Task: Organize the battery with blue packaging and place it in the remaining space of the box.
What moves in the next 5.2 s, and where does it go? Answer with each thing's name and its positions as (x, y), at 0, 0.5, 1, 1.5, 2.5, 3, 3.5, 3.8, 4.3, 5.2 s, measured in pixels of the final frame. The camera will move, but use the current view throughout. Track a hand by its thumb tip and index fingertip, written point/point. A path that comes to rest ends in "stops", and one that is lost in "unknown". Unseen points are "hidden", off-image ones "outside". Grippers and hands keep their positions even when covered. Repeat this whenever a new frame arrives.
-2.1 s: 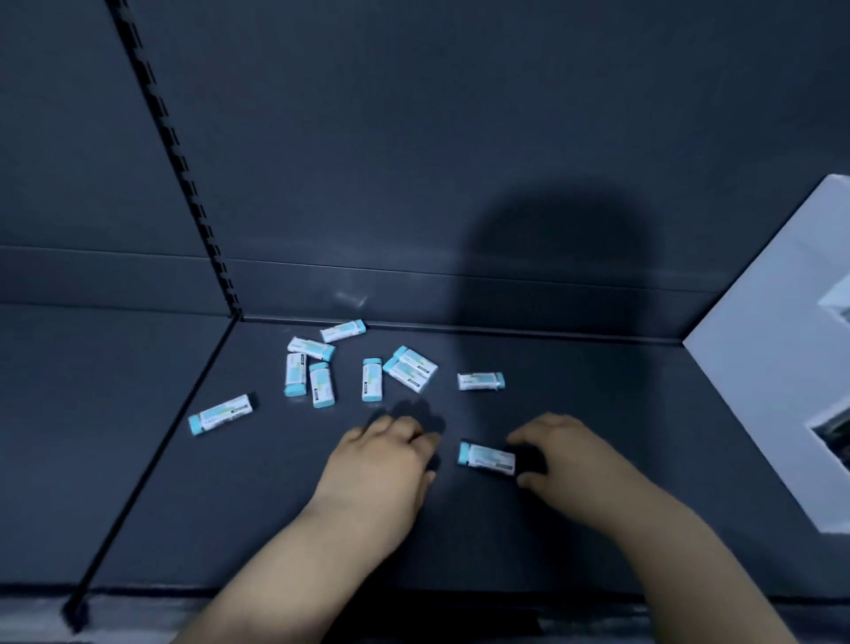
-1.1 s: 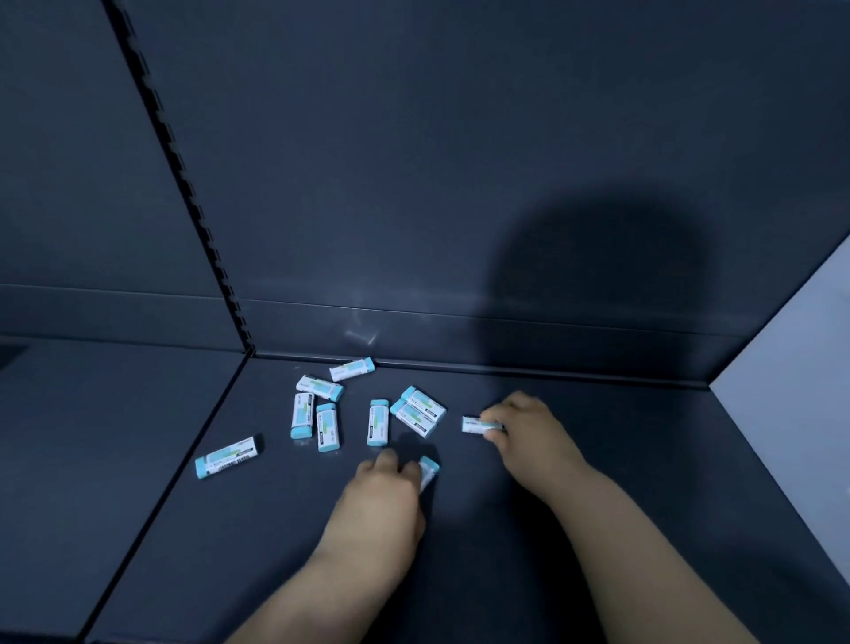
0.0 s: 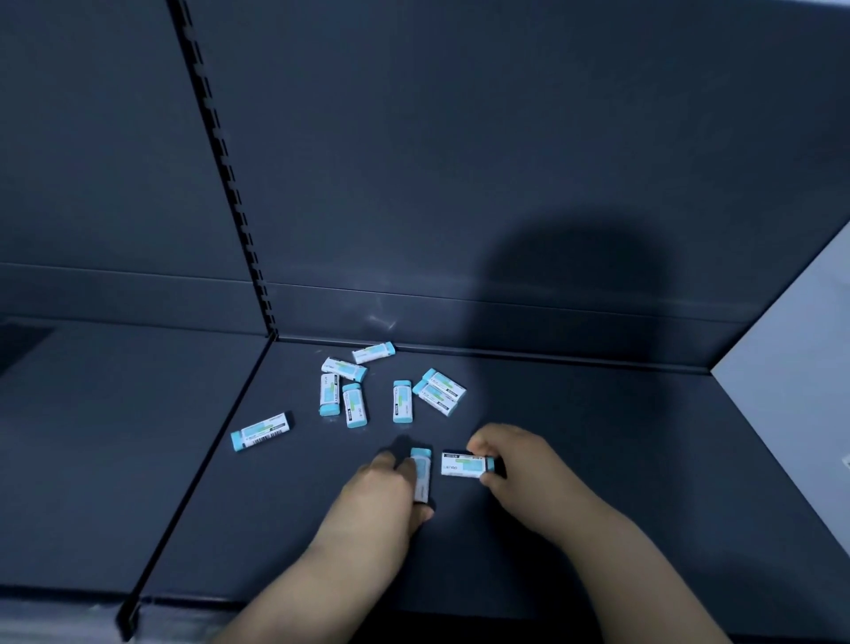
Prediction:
small blue-and-white pack: (421, 475) (420, 478) (424, 475) (431, 471) (29, 515) outside outside outside outside outside
small blue-and-white pack: (466, 465) (470, 471) (460, 473) (462, 470) (33, 500) outside outside outside outside outside
left hand: (433, 494)/(416, 461) (426, 488)/(414, 415) (434, 493)/(434, 413) (443, 488)/(444, 416) outside outside outside outside outside outside/(36, 388)
right hand: (483, 469)/(466, 450) (459, 465)/(470, 415) (449, 489)/(441, 425) (444, 495)/(449, 429) outside/(13, 444) outside outside outside outside outside/(62, 393)

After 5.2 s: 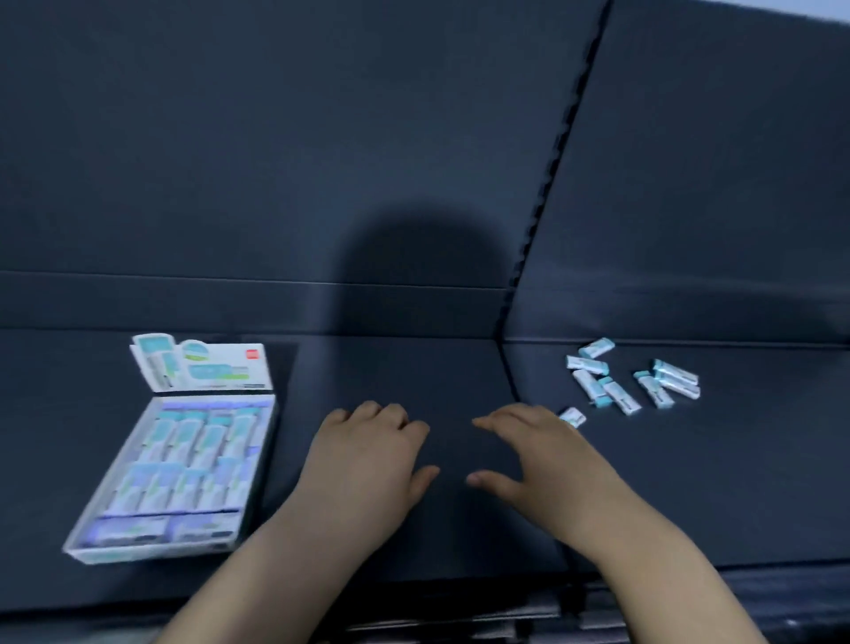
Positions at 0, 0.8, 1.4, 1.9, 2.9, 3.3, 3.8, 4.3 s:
small blue-and-white pack: (571, 418) (571, 418) (575, 422) (666, 452) (649, 440) (652, 443) (669, 442) (574, 459)
small blue-and-white pack: (677, 385) (677, 385) (677, 385) (677, 385) (706, 411) (710, 414) (718, 432) (646, 455)
left hand: (452, 447)/(443, 399) (587, 453)/(569, 403) (584, 432)/(574, 388) (660, 440)/(680, 423) (682, 445)/(655, 396) (685, 455)/(656, 389) (713, 470)/(671, 404) (603, 518)/(584, 435)
right hand: (457, 469)/(460, 402) (621, 485)/(607, 427) (665, 466)/(647, 420) (754, 414)/(725, 385) (724, 398)/(712, 395) (716, 429)/(680, 381) (732, 460)/(691, 399) (643, 500)/(640, 425)

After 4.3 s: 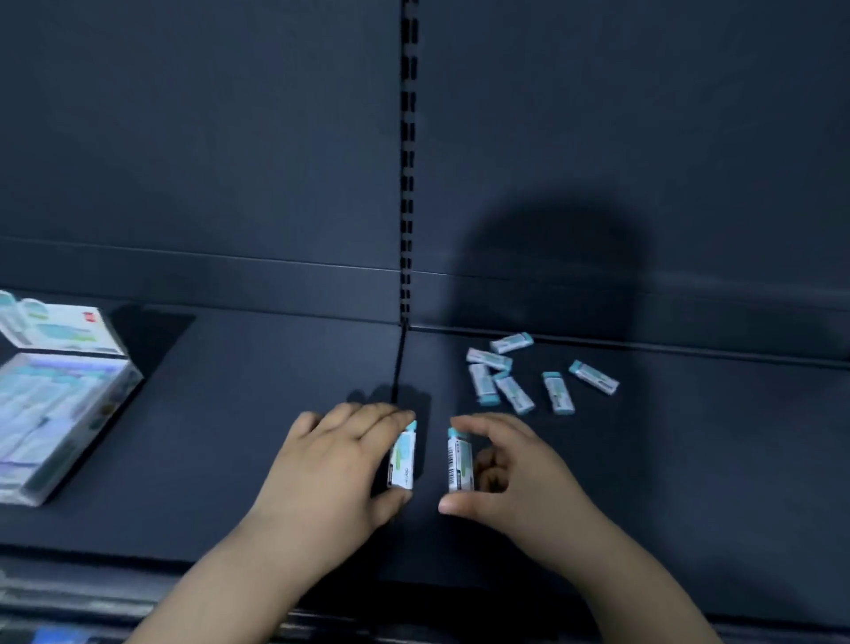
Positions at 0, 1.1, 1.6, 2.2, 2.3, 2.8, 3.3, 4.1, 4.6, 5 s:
small blue-and-white pack: (402, 455) outside outside stops
small blue-and-white pack: (460, 459) (78, 435) outside stops
left hand: (406, 523)/(410, 430) outside/(0, 410) outside outside/(14, 372) outside/(27, 373) (171, 438)/(201, 392) (292, 512)/(293, 434) (511, 459)/(513, 391) (574, 426)/(581, 377) (563, 434)/(572, 391)
right hand: (433, 509)/(443, 424) (20, 480)/(54, 388) outside outside/(24, 358) outside/(42, 359) (173, 434)/(219, 347) (321, 471)/(346, 382) (502, 497)/(513, 420) (615, 407)/(611, 371) (607, 383)/(609, 385)

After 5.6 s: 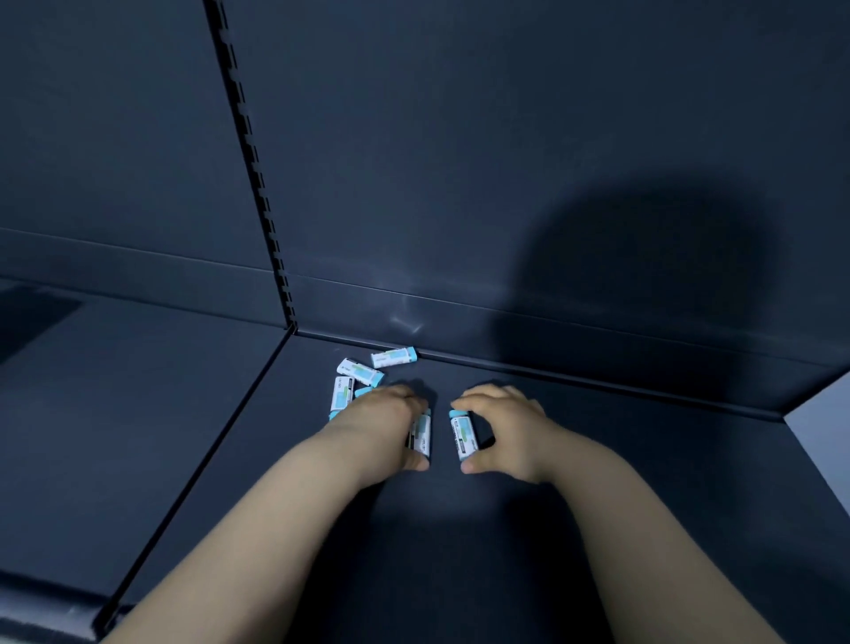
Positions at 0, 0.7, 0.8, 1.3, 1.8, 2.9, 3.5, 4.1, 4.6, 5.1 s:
small blue-and-white pack: (464, 434) (391, 441) (348, 439) (63, 442) outside outside stops
small blue-and-white pack: (421, 433) (357, 447) (316, 447) (36, 437) outside outside stops
left hand: (434, 455)/(436, 385) (378, 470)/(381, 387) (334, 472)/(343, 386) (3, 492)/(49, 404) outside outside outside (139, 430)/(160, 348) (180, 412)/(208, 342) (308, 414)/(331, 364)
right hand: (457, 463)/(448, 392) (365, 478)/(379, 391) (317, 475)/(336, 388) (42, 462)/(41, 386) outside outside outside (139, 459)/(207, 368) (227, 442)/(289, 377) (340, 438)/(378, 375)

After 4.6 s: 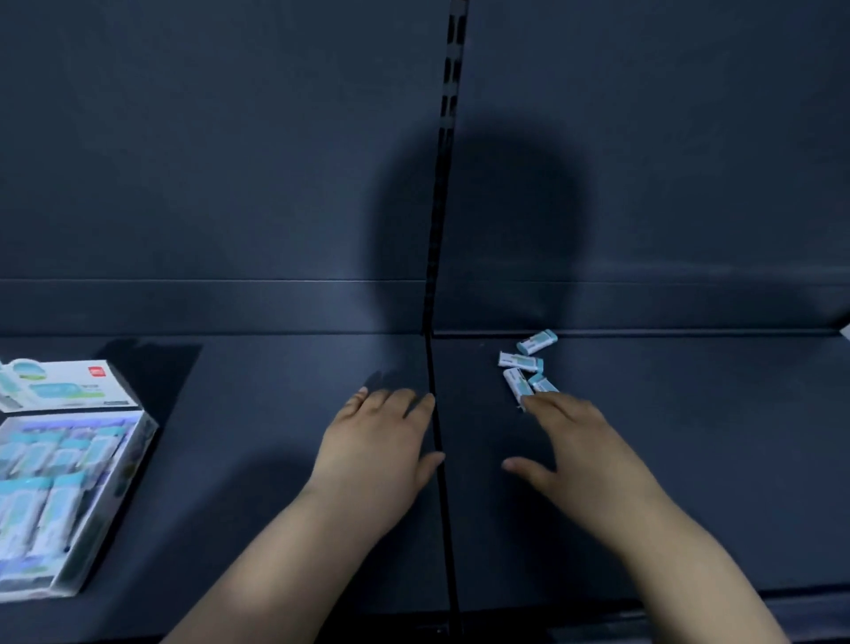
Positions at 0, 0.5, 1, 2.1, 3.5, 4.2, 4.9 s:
small blue-and-white pack: (518, 386) (518, 386) (527, 388) (537, 398) (469, 432) (136, 536) outside
small blue-and-white pack: (543, 386) (543, 386) (554, 394) (549, 393) (497, 424) (176, 517) outside
left hand: (451, 431)/(440, 361) (529, 409)/(526, 360) (539, 393)/(524, 353) (542, 389)/(519, 371) (481, 493)/(468, 412) (162, 584)/(178, 479) outside
right hand: (497, 449)/(515, 378) (582, 422)/(582, 361) (560, 414)/(545, 377) (563, 420)/(550, 396) (490, 457)/(475, 392) (164, 559)/(175, 466) outside

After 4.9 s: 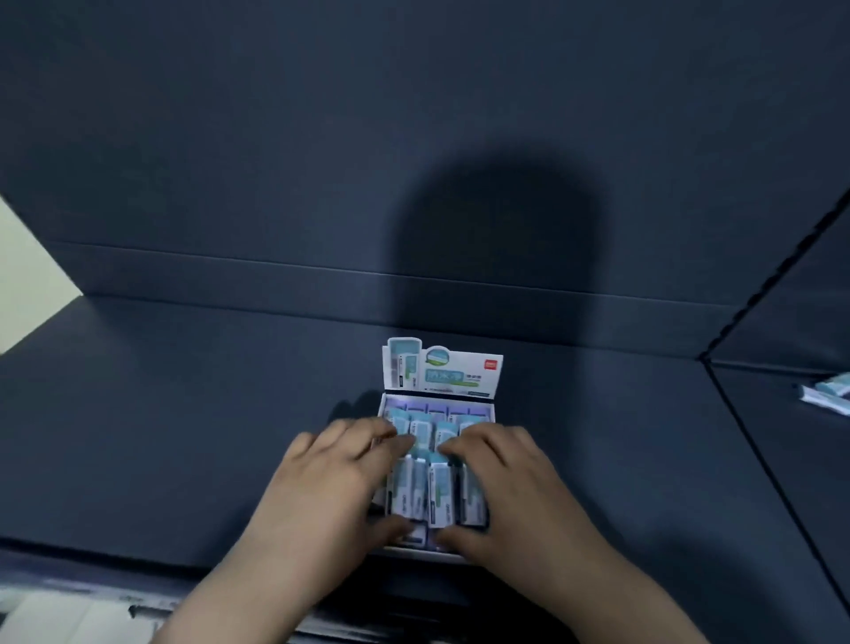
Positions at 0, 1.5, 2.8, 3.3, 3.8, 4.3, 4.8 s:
small blue-and-white pack: (401, 486) (445, 500) hidden hidden hidden hidden hidden
small blue-and-white pack: (441, 491) (468, 504) hidden hidden hidden hidden hidden
small blue-and-white pack: (826, 400) (826, 400) (816, 401) (815, 414) (784, 433) (795, 448) (803, 453)
small blue-and-white pack: (835, 384) (835, 384) (835, 384) (835, 384) (828, 388) (841, 429) outside
left hand: (403, 564)/(406, 456) (717, 493)/(685, 419) outside outside (844, 439)/(812, 415) outside/(838, 412) outside/(843, 405)
right hand: (425, 531)/(426, 440) (721, 509)/(714, 407) outside/(846, 392) outside/(842, 407) outside/(833, 376) outside/(847, 397) outside

